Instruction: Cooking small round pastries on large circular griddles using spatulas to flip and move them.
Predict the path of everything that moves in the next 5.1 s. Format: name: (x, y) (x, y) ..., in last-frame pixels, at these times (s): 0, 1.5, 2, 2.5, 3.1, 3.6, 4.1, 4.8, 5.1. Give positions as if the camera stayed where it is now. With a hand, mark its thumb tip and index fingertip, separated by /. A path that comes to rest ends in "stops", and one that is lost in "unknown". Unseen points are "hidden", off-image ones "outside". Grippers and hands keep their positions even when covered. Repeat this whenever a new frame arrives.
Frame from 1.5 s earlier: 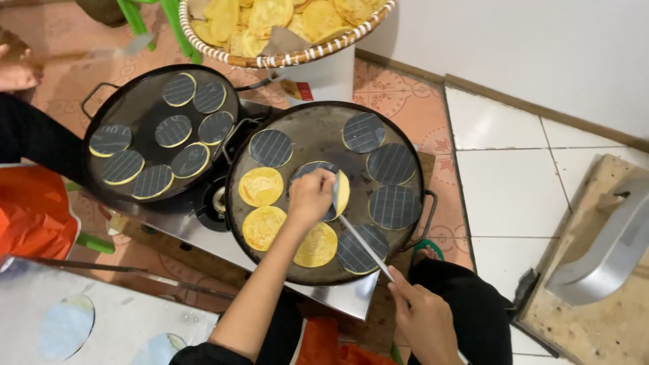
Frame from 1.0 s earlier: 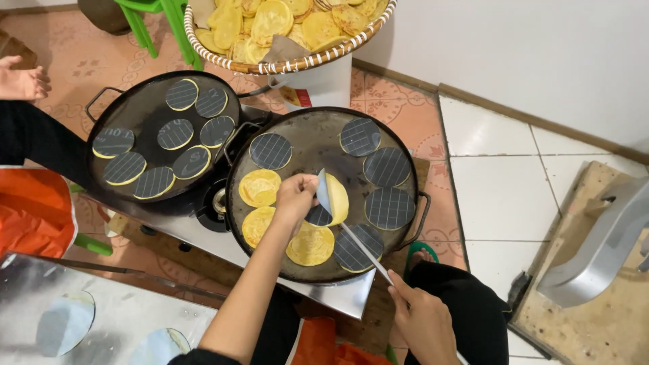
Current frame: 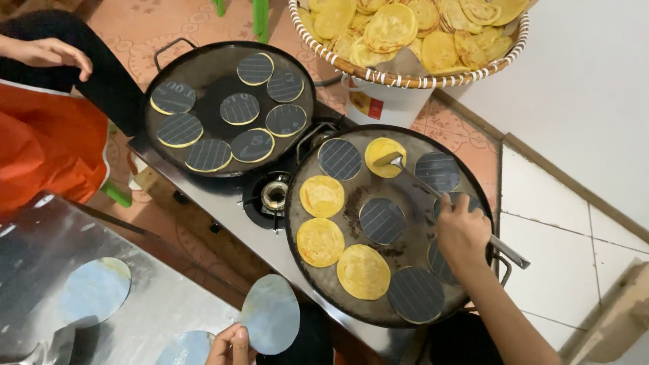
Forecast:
long all-metal spatula: (438, 198) hidden hidden hidden (474, 306) (474, 316) (476, 311) (474, 315) (496, 318)
round blue-grey plastic sheet: (271, 313) outside stops
left hand: (243, 325)/(244, 324) outside outside outside outside outside outside outside/(427, 348) outside

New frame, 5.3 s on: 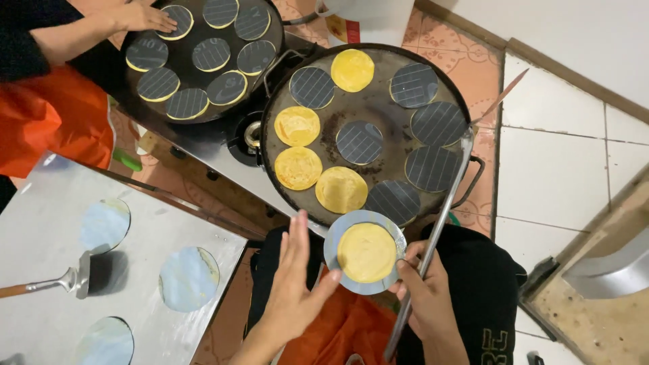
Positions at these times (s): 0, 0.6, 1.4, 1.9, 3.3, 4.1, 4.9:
long all-metal spatula: (451, 198) (476, 198) (451, 169) (524, 140) (507, 142) (495, 138) (496, 140)
round blue-grey gridded plastic sheet: (365, 252) (282, 251) (285, 248) (390, 146) (390, 150) (381, 153) (380, 154)
piece of raw yellow dough: (366, 252) (286, 252) (289, 250) hidden hidden hidden hidden
left hand: (343, 277)/(308, 221) (282, 259)/(279, 251) (288, 252)/(287, 243) (380, 166)/(382, 149) (395, 128)/(397, 117) (406, 142)/(404, 122) (406, 142)/(404, 122)
right hand: (398, 262)/(403, 260) (483, 214)/(490, 202) (461, 182)/(461, 175) (529, 188)/(531, 182) (519, 191)/(523, 186) (509, 189)/(515, 184) (510, 191)/(514, 186)

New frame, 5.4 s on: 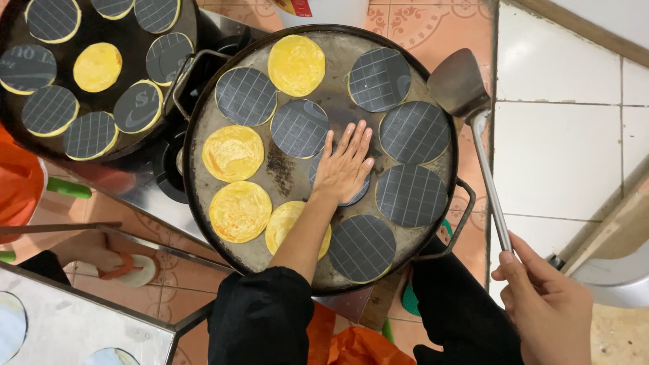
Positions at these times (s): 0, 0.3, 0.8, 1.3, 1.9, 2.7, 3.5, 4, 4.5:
long all-metal spatula: (486, 172) (485, 172) (489, 173) (484, 181) (490, 182) (489, 189) (484, 186) stops
left hand: (372, 159)/(369, 130) (372, 160)/(369, 130) (359, 176)/(354, 153) (362, 182)/(358, 157) (362, 179)/(359, 154) (331, 186)/(326, 186) (330, 187)/(349, 170) (349, 191)/(366, 163) (304, 190)/(321, 184)

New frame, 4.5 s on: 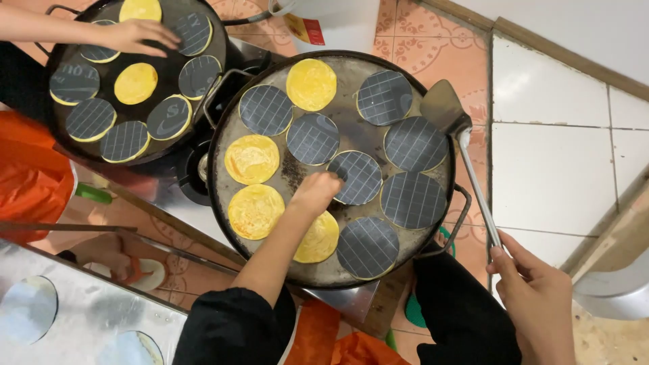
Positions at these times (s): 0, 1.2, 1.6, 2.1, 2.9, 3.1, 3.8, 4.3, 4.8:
long all-metal spatula: (477, 188) (361, 219) (327, 208) (346, 212) (323, 215) (321, 208) (349, 212) (337, 212) (317, 226)
round browned yellow pastry: (251, 159) (251, 159) (251, 159) (208, 192) (36, 306) stops
round browned yellow pastry: (256, 212) (256, 212) (256, 212) (256, 212) (253, 181) (246, 161) (262, 177) stops
left hand: (314, 195)/(330, 190) (210, 332)/(209, 319) (184, 354)/(171, 338) (176, 355)/(162, 341) (169, 359)/(159, 344) stops
right hand: (496, 251)/(501, 233) (392, 254)/(393, 241) (351, 226)/(353, 229) (377, 234)/(361, 221) (350, 233)/(353, 243) (345, 227)/(346, 219) (377, 242)/(379, 227) (364, 244)/(364, 231) (342, 253)/(339, 238)

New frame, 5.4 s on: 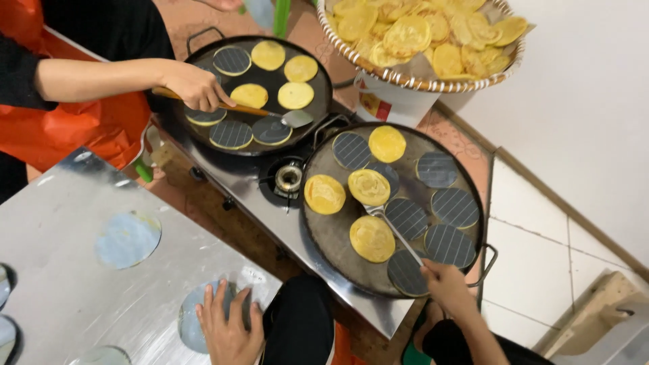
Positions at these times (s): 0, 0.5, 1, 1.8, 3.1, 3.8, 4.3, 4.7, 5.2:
long all-metal spatula: (401, 238) (459, 178) (419, 275) (415, 282) (400, 286) (373, 250) (491, 280) (533, 305) (533, 304)
round browned yellow pastry: (369, 187) outside hidden hidden hidden hidden hidden hidden hidden
round yellow pastry: (372, 239) (372, 239) (372, 239) (352, 236) (349, 232) stops
round stained gridded plastic sheet: (409, 272) (409, 272) (409, 272) (409, 272) (409, 272) (409, 272) (409, 272) (419, 267) (389, 259)
left hand: (253, 304)/(248, 292) (250, 299)/(248, 294) (254, 304)/(250, 292) (253, 304)/(250, 291) (255, 305)/(251, 292) (251, 305)/(247, 293) (255, 302)/(252, 292) (396, 278)/(411, 275) (377, 268)/(378, 269)
right hand: (431, 271)/(422, 267) (496, 203)/(488, 203) (451, 309)/(439, 288) (436, 302)/(426, 282) (418, 308)/(412, 293) (389, 277)/(387, 258) (501, 329)/(498, 316) (534, 362)/(524, 343) outside/(525, 348)

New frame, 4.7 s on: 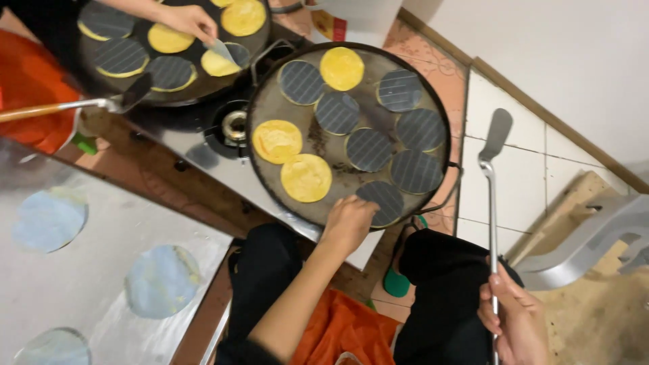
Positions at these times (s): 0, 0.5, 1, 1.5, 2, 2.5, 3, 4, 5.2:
long all-metal spatula: (493, 223) (495, 222) (488, 219) (488, 219) (474, 219) (476, 220) (445, 219) (447, 252) (413, 155)
round stained gridded plastic sheet: (380, 203) (352, 199) (350, 195) (352, 192) (354, 188) (170, 240) (136, 253) (96, 274) (38, 294)
round pale yellow pastry: hidden (359, 217) (356, 214) (361, 211) (351, 205) stops
left hand: (358, 216)/(374, 211) (343, 209)/(344, 211) (350, 208)/(352, 207) (354, 218)/(347, 213) (342, 190)/(344, 188) (142, 264)/(143, 258) (104, 284)/(104, 282) (69, 306)/(73, 301) (145, 271)/(142, 264)
right hand: (492, 278)/(484, 261) (495, 286)/(485, 265) (492, 284)/(480, 263) (494, 284)/(482, 263) (487, 285)/(476, 272) (514, 230)/(506, 228) (471, 230)/(465, 228) (467, 274)/(456, 248) (431, 182)/(429, 188)

